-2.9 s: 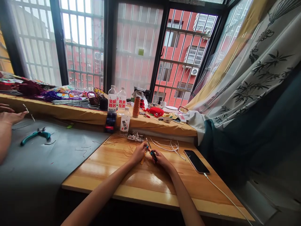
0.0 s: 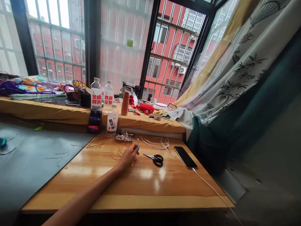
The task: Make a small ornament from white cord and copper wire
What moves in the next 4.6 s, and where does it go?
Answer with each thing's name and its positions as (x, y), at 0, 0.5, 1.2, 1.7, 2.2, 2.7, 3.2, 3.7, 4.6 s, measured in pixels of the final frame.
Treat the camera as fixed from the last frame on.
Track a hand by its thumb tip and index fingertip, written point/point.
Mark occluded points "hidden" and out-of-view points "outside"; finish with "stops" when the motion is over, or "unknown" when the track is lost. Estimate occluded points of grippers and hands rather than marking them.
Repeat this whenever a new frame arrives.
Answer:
black-handled scissors: (156, 159) (156, 159) (155, 158) (150, 149) (147, 156) stops

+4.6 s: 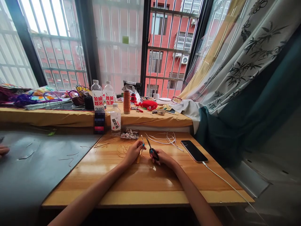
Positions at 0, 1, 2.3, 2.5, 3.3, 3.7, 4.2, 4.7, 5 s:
black-handled scissors: (152, 151) (151, 153) (151, 152) (152, 152) (150, 154) (160, 143) (156, 147) stops
short white cord piece: (142, 140) (144, 142) (144, 141) (145, 142) (144, 142) (143, 140) (144, 140) (148, 146) (149, 149)
left hand: (144, 145)/(145, 146) (145, 145)/(145, 146) (145, 145)/(145, 146) (145, 145)/(145, 146) (144, 146)/(145, 147) (143, 144)/(142, 145) (143, 144)/(141, 147) (147, 147)/(145, 152) (148, 150)/(148, 153)
right hand: (149, 151)/(152, 158) (149, 154)/(152, 160) (150, 153)/(153, 160) (150, 153)/(152, 160) (150, 156)/(153, 160) (158, 146)/(159, 143) (159, 151)/(158, 146) (149, 154)/(147, 156) (150, 155)/(146, 156)

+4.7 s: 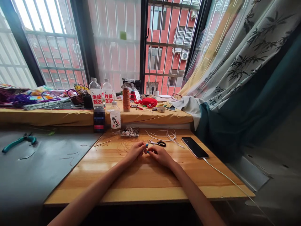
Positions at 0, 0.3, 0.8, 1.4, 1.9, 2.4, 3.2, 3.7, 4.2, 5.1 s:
short white cord piece: (149, 143) (149, 147) (150, 143) (151, 145) (142, 134) (139, 132) hidden hidden hidden (139, 134)
yellow stick wound with copper wire: (143, 154) hidden hidden hidden (140, 152) (142, 149) (145, 151) (143, 150) (145, 148) (149, 144)
left hand: (148, 145)/(146, 149) (149, 147)/(149, 150) (149, 147)/(148, 150) (149, 148)/(148, 149) (143, 140)/(142, 142) (138, 137)/(138, 138) unknown
right hand: (149, 152)/(148, 153) (151, 152)/(147, 154) (151, 151)/(151, 152) (160, 139)/(160, 138) (158, 141)/(156, 140) (145, 154)/(146, 156) (150, 150)/(151, 152) (148, 152)/(149, 152) (156, 144)/(155, 142) (153, 147)/(153, 146)

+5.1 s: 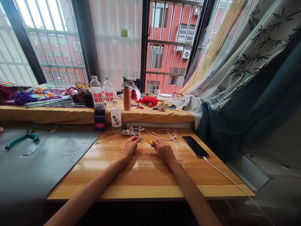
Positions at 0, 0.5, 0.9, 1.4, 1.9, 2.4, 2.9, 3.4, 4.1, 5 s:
short white cord piece: (140, 132) (141, 133) (141, 133) (142, 134) (146, 134) (147, 136) (146, 137) (146, 135) (146, 133) (142, 132)
right hand: (153, 146)/(153, 144) (153, 146)/(152, 145) (154, 145)/(152, 145) (154, 145)/(154, 147) (155, 144)/(155, 151) (152, 149)/(155, 153) (149, 147)/(151, 149) (152, 147)/(149, 142) stops

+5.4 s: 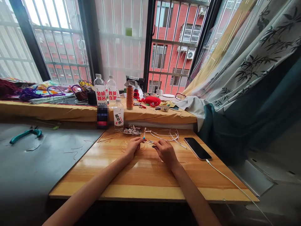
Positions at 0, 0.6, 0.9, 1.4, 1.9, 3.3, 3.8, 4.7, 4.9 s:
short white cord piece: (145, 132) (146, 134) (146, 134) (147, 135) (148, 137) (149, 141) stops
left hand: (145, 138)/(146, 141) (145, 140)/(147, 143) (145, 140)/(147, 144) (146, 141)/(147, 144) (147, 141)/(148, 144) (150, 144)/(152, 143) stops
right hand: (154, 146)/(153, 144) (153, 146)/(152, 146) (153, 146)/(153, 147) (153, 146)/(154, 148) (153, 147)/(151, 149) (153, 145)/(152, 154) (152, 148)/(153, 147) stops

